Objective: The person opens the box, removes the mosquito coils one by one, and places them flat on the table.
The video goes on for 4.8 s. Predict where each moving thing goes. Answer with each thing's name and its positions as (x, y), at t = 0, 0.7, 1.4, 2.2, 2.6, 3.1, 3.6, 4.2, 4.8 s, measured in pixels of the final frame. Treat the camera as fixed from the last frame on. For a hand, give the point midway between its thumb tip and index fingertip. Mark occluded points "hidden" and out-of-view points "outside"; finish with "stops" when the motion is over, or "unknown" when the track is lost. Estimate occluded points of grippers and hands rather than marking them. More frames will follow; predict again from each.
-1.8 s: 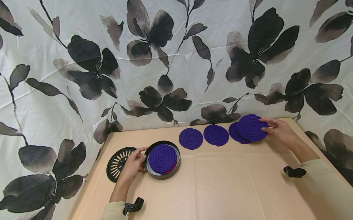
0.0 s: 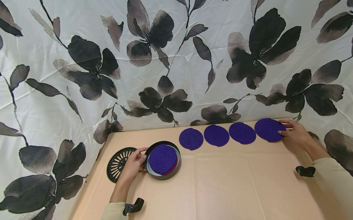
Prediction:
right hand: (280, 127) (276, 127) (256, 126) (238, 130) (227, 131) (212, 134) (201, 137) (188, 143) (174, 148)

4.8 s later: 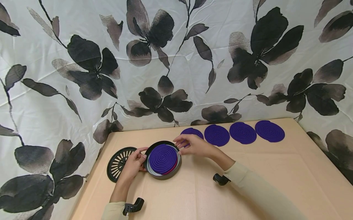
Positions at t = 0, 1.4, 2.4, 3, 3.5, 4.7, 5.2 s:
purple mosquito coil: (163, 159) (162, 159) (159, 161) (165, 157) (175, 155) (196, 155) (197, 161)
right hand: (174, 148) (163, 152) (163, 156) (171, 151) (180, 148) (202, 149) (202, 154)

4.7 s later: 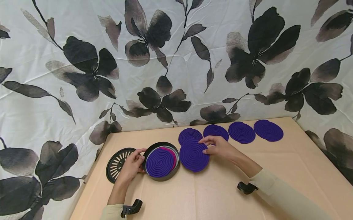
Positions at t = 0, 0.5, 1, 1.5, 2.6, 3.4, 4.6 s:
purple mosquito coil: (195, 155) (195, 161) (195, 163) stops
right hand: (201, 149) (201, 154) (202, 154) (201, 158) (192, 148) (179, 149) (162, 154)

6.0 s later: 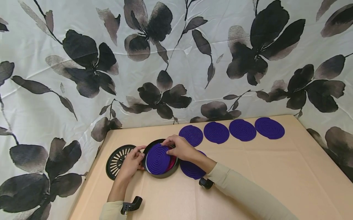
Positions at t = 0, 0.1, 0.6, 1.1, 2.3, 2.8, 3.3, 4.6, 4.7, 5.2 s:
purple mosquito coil: (158, 159) (158, 159) (162, 154) (163, 154) (183, 145) (193, 141) (202, 141) (220, 147) (221, 147) (224, 151)
right hand: (163, 150) (163, 151) (166, 150) (167, 151) (189, 141) (198, 136) (207, 136) (225, 140) (227, 141) (229, 144)

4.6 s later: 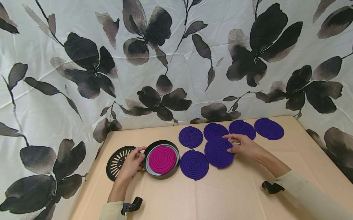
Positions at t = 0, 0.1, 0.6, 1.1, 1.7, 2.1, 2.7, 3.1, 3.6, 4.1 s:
purple mosquito coil: (220, 152) (221, 153) (223, 156) (224, 159) (224, 162) (222, 167) stops
right hand: (225, 145) (227, 146) (229, 149) (228, 151) (228, 154) (227, 149) (217, 145) (208, 143) (192, 148) (179, 150)

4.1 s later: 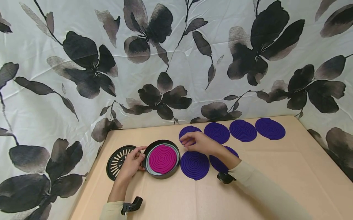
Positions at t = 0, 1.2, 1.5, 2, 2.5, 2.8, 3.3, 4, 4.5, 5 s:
right hand: (182, 146) (166, 152) (164, 154) (160, 156) (158, 158) (159, 154) (158, 157) (157, 155) (156, 155) (159, 156)

